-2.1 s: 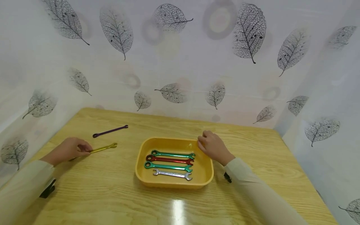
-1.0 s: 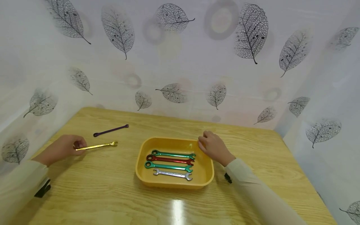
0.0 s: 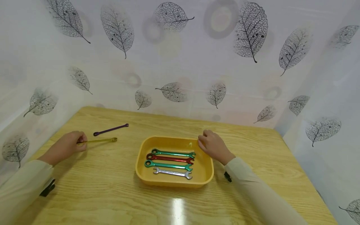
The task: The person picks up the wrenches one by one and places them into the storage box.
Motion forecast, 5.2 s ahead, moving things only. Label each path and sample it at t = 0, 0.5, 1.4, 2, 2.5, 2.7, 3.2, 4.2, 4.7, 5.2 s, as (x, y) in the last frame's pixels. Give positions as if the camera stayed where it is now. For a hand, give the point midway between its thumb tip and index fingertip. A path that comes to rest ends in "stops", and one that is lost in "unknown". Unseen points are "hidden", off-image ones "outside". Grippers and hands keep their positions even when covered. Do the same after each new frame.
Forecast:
gold combination wrench: (97, 141) (97, 138) (102, 129) (121, 129) (137, 132) (144, 134) (164, 143) (185, 161) (190, 165) (190, 169)
left hand: (86, 145) (85, 143) (91, 135) (108, 134) (124, 136) (131, 137) (151, 144) (172, 158) (180, 161) (182, 165)

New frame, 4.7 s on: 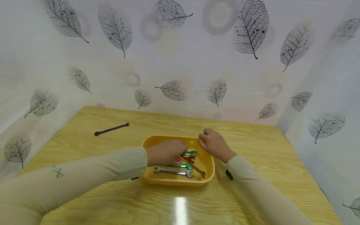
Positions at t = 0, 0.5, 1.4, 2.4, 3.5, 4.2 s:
gold combination wrench: (191, 164) (191, 168) (185, 175) (176, 179) stops
left hand: (180, 160) (182, 164) (173, 176) (169, 177) (168, 177) (176, 168)

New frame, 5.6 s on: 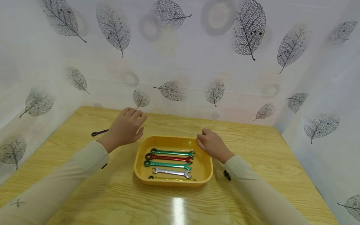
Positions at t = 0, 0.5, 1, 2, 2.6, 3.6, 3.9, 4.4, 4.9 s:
left hand: (143, 123) (126, 118) (115, 121) (110, 122) (108, 126) (105, 132) stops

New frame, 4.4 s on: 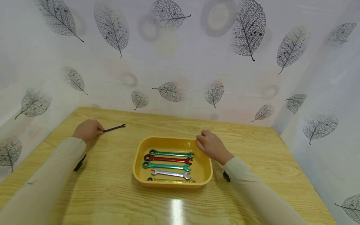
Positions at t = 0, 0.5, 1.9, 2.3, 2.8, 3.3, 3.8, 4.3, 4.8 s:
purple combination wrench: (109, 130) (110, 130) (107, 129) (104, 127) (104, 125) (104, 125) (107, 121) (113, 115) (127, 116)
left hand: (103, 134) (102, 134) (99, 134) (97, 132) (96, 128) (96, 128) (98, 124) (104, 119) (117, 119)

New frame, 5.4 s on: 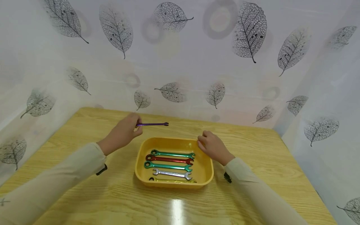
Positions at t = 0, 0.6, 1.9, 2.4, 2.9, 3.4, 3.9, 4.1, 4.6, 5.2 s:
purple combination wrench: (150, 124) (174, 138) (190, 156) (189, 158) (187, 159) (183, 161) (180, 163) (179, 164) stops
left hand: (139, 127) (163, 139) (181, 151) (181, 154) (180, 156) (175, 157) (171, 161) stops

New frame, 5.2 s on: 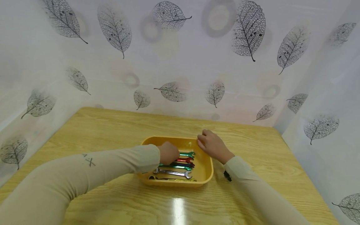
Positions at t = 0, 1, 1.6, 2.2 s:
left hand: (170, 160) (177, 154) (174, 138) (163, 133)

